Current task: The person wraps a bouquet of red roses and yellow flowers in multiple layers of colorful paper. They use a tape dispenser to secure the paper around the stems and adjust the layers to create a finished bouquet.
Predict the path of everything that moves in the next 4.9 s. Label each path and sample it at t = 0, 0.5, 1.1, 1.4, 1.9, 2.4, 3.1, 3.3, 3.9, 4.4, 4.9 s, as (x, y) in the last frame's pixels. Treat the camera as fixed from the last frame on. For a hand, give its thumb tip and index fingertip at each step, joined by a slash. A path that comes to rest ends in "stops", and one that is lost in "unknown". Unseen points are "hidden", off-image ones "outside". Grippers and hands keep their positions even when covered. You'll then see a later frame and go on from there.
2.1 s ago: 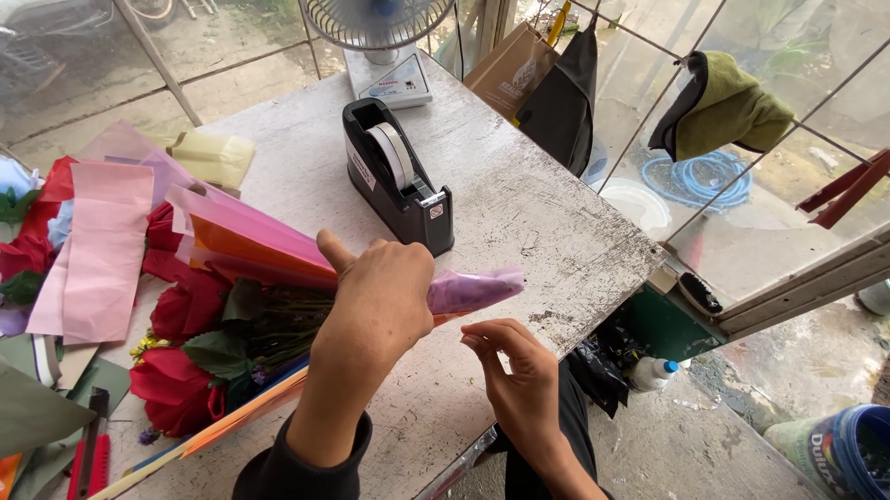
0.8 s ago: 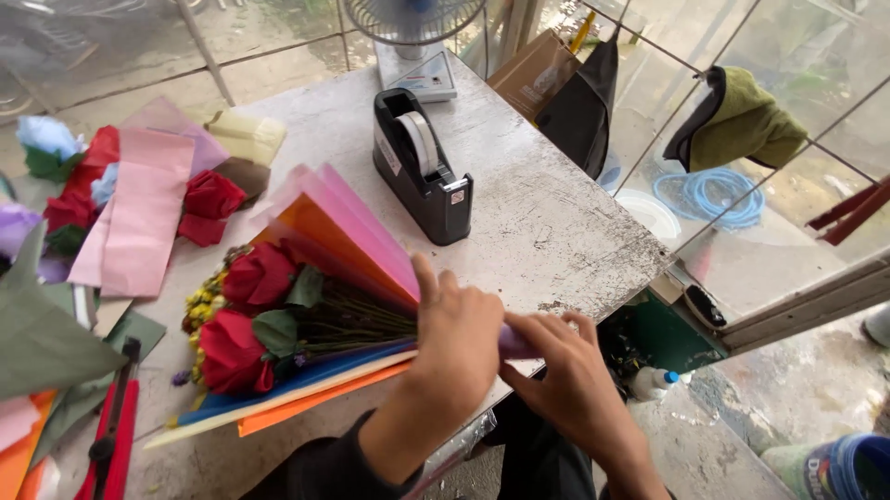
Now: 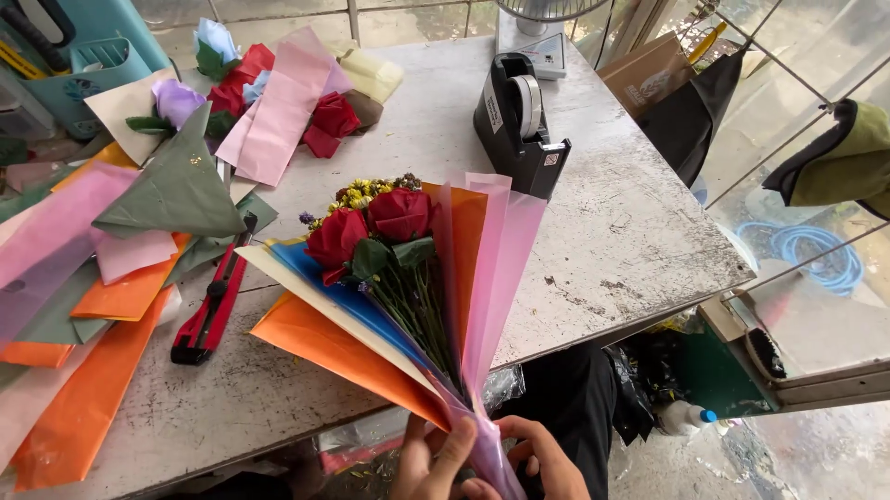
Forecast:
wrapped bouquet of red roses and yellow flowers: (403, 294) (405, 295) (406, 296) (416, 296) (424, 314) (407, 317) (409, 318) (416, 321) stops
left hand: (463, 422)/(463, 402) (507, 406)/(488, 408) (504, 403)/(491, 419) (500, 435)/(486, 443) (497, 455)/(453, 434) (491, 452)/(449, 430) (482, 457)/(447, 432) (480, 458)/(441, 434) (479, 459)/(443, 437) (481, 458)/(441, 432) (482, 456)/(446, 443)
right hand: (467, 482)/(490, 431) (534, 426)/(529, 395) (561, 406)/(553, 390) (600, 390)/(592, 372) (622, 349)/(616, 326) (640, 339)/(638, 326) (592, 359)/(603, 320) (591, 352)/(605, 325) (601, 363)/(600, 343) (606, 354)/(593, 326) (587, 359)/(602, 373)

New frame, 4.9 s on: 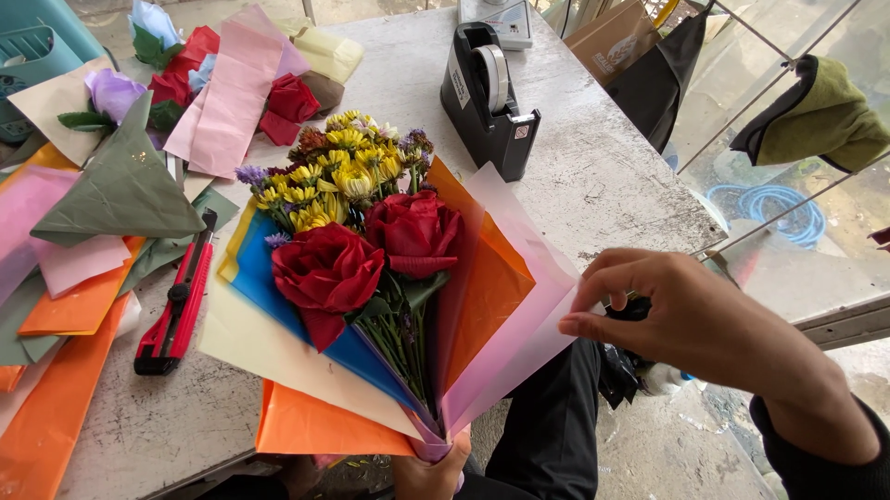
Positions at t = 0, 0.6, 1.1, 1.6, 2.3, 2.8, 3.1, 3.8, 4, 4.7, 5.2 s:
wrapped bouquet of red roses and yellow flowers: (392, 303) (404, 303) (400, 302) (394, 304) (396, 304) (398, 304) (397, 306) (395, 307) (398, 306) (411, 299) (403, 300)
left hand: (469, 434)/(433, 425) (467, 433)/(418, 412) (468, 435)/(415, 416) (469, 434)/(422, 423) (469, 434)/(419, 420) (469, 436)/(425, 422) (469, 436)/(422, 418) (466, 436)/(439, 421) (466, 436)/(424, 413) (468, 437)/(417, 420) (468, 437)/(420, 425)
right hand: (560, 327)/(577, 339) (590, 308)/(587, 282) (562, 295)/(557, 279) (567, 284)/(577, 289) (522, 295)/(533, 267) (517, 298)/(526, 273) (513, 302)/(534, 291) (537, 282)/(554, 290) (535, 267)/(567, 293) (482, 231)/(484, 214) (475, 235)/(494, 222)

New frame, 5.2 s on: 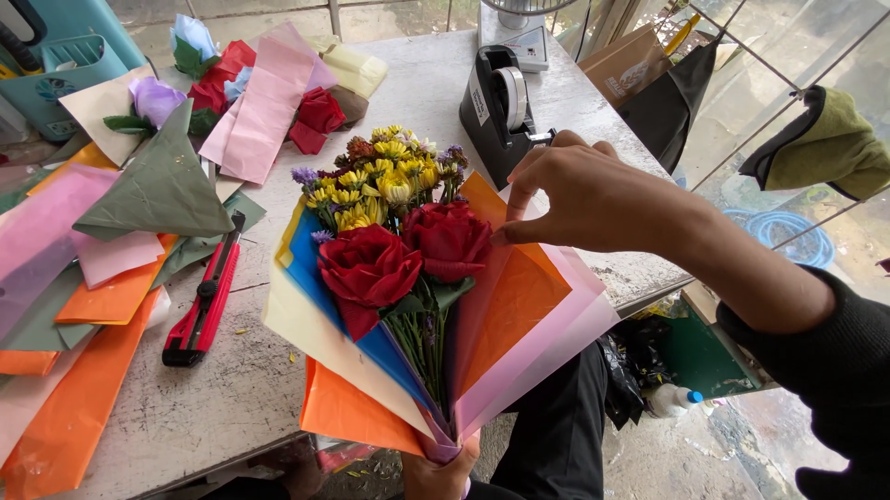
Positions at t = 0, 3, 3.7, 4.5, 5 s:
wrapped bouquet of red roses and yellow flowers: (420, 303) (432, 317) (432, 313) (419, 290) (413, 280)
right hand: (497, 240)/(515, 230) (282, 455)/(323, 353) (199, 421)/(244, 288) (418, 475)/(427, 453) (543, 394)/(535, 379)

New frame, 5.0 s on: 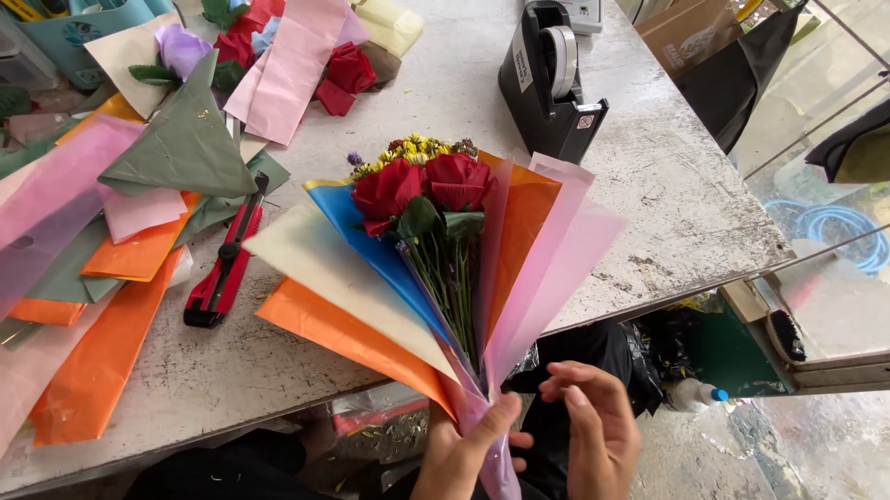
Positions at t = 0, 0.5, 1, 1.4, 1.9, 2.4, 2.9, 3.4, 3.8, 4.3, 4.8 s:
left hand: (512, 400)/(499, 392) (459, 422)/(421, 392) (467, 391)/(448, 331) (437, 375)/(438, 339) (442, 389)/(429, 336) (414, 355)/(415, 315) (367, 303)/(385, 300) (387, 292)/(401, 284) (342, 295)/(384, 262) (399, 363)/(371, 248) (400, 295)/(379, 239)
right hand: (575, 395)/(568, 378) (493, 371)/(519, 330) (479, 323)/(481, 318) (483, 321)/(483, 311) (480, 318)/(498, 297) (464, 344)/(471, 313) (469, 325)/(482, 294) (456, 328)/(477, 277) (454, 331)/(482, 267) (463, 298)/(483, 237) (492, 289)/(497, 230)

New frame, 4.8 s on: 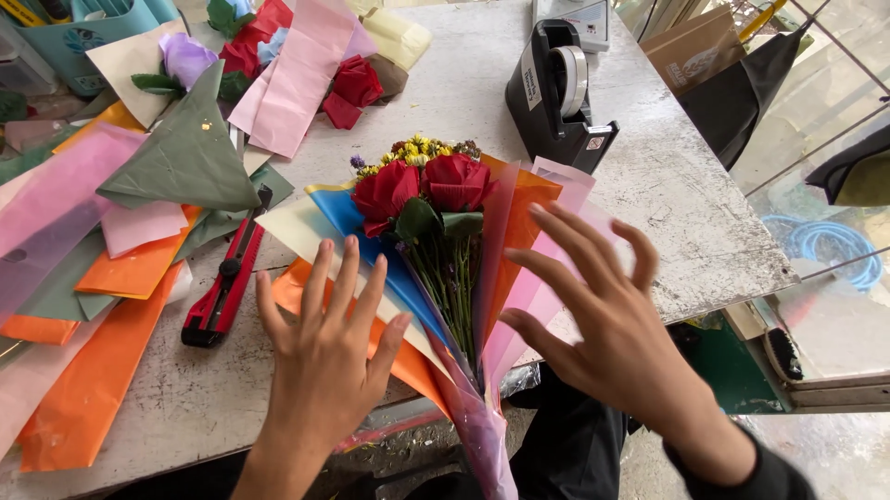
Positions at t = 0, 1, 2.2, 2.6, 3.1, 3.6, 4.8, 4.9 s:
folded sage-green wrapping paper: (185, 157) (185, 157) (185, 157) (179, 154) (79, 120) (108, 60) (22, 68) (57, 91)
left hand: (406, 321)/(385, 261) (395, 385)/(377, 309) (159, 198)/(108, 152) (142, 185)/(117, 185) (50, 182)/(57, 164) (124, 142)/(148, 133) (64, 147)/(12, 143) (91, 155)/(3, 137)
right hand: (503, 320)/(508, 259) (486, 372)/(477, 323) (601, 299)/(605, 276) (599, 301)/(595, 280) (599, 303)/(594, 280) (597, 301)/(594, 279) (405, 63)/(393, 64) (411, 81)/(403, 80)

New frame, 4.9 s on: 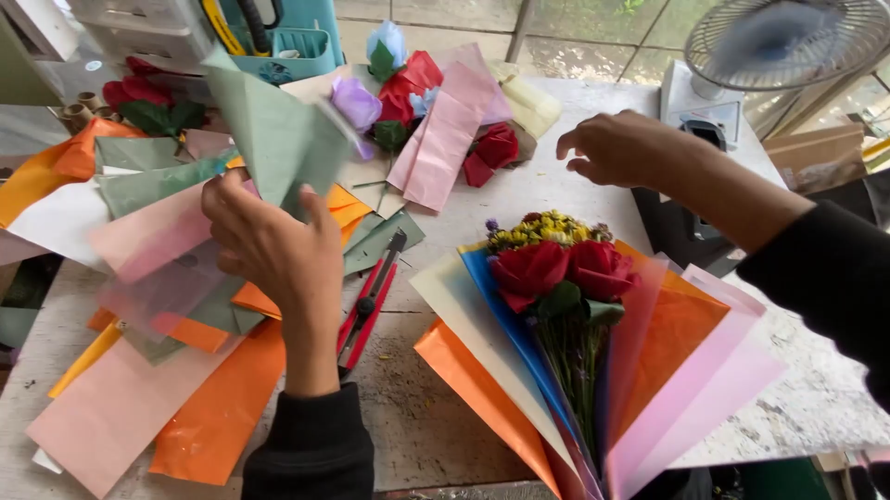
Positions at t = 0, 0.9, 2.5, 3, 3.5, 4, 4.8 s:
folded sage-green wrapping paper: (278, 132) (348, 173) stops
folded brown wrapping paper: (524, 142) (532, 116) outside (628, 464) (609, 433) (606, 430) (600, 425)
loose red rose head: (491, 153) (495, 111) (519, 150) stops
left hand: (301, 197)/(247, 175) (364, 171)/(302, 143) outside outside outside/(615, 495) outside/(617, 481) (611, 493)/(608, 475)
right hand: (576, 169)/(562, 164) (551, 109)/(549, 105) outside outside (631, 494)/(633, 469) (640, 488)/(640, 473) (651, 456)/(663, 407)

